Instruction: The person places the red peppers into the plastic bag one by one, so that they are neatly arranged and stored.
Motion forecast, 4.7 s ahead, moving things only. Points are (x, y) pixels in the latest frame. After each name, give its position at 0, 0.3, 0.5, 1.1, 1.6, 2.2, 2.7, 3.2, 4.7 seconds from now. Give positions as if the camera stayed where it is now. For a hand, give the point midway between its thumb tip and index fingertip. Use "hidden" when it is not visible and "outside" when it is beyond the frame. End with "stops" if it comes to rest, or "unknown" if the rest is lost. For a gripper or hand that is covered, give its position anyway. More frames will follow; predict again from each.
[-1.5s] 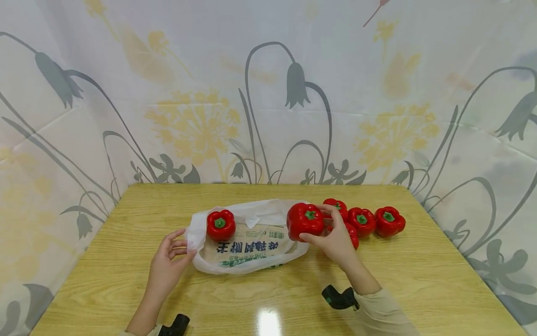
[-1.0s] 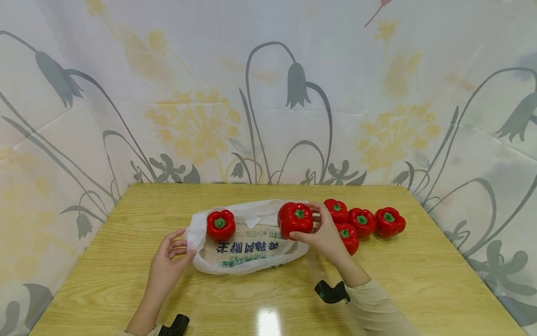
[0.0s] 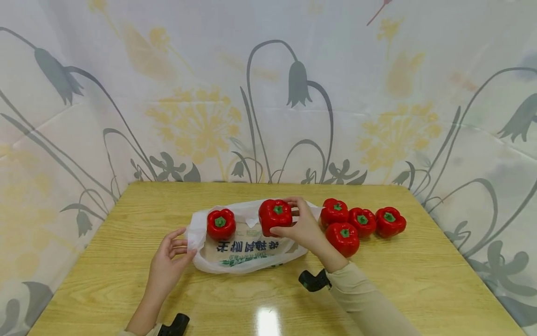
red bell pepper: (275, 217) (269, 214) (264, 213) (254, 208) (250, 211) (248, 218) stops
right hand: (280, 213) (274, 210) (269, 209) (258, 203) (252, 206) (251, 213) (253, 209) (257, 210) (280, 218)

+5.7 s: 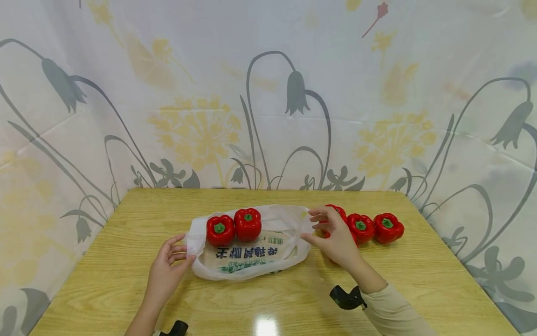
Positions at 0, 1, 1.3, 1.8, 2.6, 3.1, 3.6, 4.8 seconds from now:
right hand: (309, 223) (330, 231) (337, 233) (341, 240) (343, 244) (344, 244) (345, 241) (336, 238)

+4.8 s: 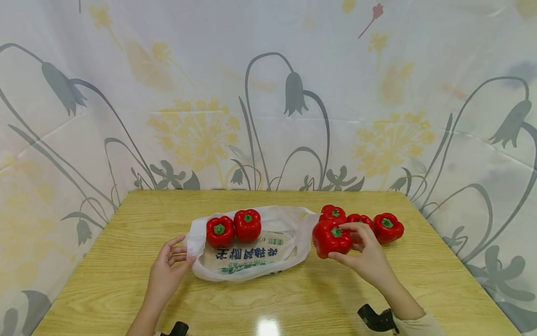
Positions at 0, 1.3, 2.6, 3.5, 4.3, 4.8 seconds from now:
red bell pepper: (331, 239) (305, 229) (285, 218) (274, 211) (274, 219) (275, 222)
right hand: (336, 238) (310, 229) (289, 218) (277, 208) (277, 216) (279, 212)

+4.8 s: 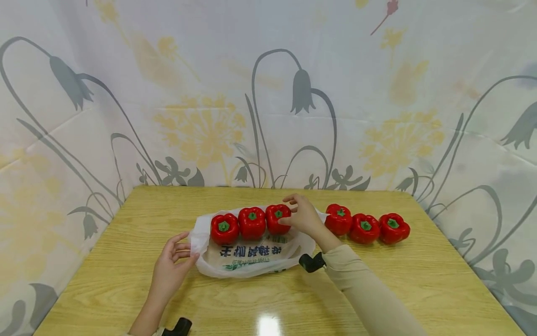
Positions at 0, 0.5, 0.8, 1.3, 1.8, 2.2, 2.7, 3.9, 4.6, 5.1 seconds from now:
right hand: (283, 210) (286, 210) (289, 211) (297, 216) (308, 218) (318, 218) (332, 219) (374, 225) (389, 227) (402, 228)

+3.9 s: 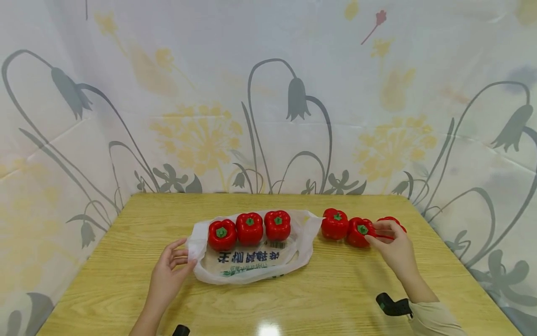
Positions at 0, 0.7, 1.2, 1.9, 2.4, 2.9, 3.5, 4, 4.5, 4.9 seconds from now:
right hand: (370, 228) (385, 229) (398, 231) (393, 230) (393, 230) (393, 231) (400, 230) (405, 230) (405, 228) (401, 226)

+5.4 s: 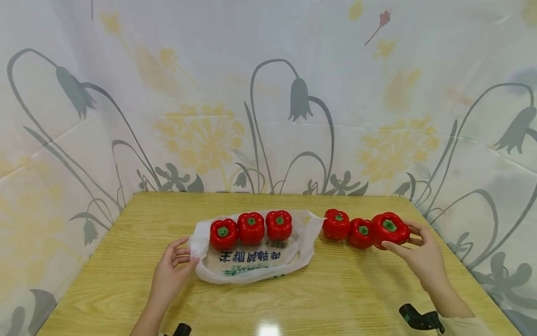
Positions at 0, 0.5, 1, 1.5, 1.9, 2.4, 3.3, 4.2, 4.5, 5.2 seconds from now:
red bell pepper: (389, 231) (378, 232) (367, 231) (354, 230) (341, 229) (328, 230) (302, 234) (277, 241) (268, 243) (245, 254)
right hand: (393, 229) (383, 230) (373, 230) (359, 229) (348, 228) (334, 229) (307, 233) (283, 239) (274, 242) (251, 253)

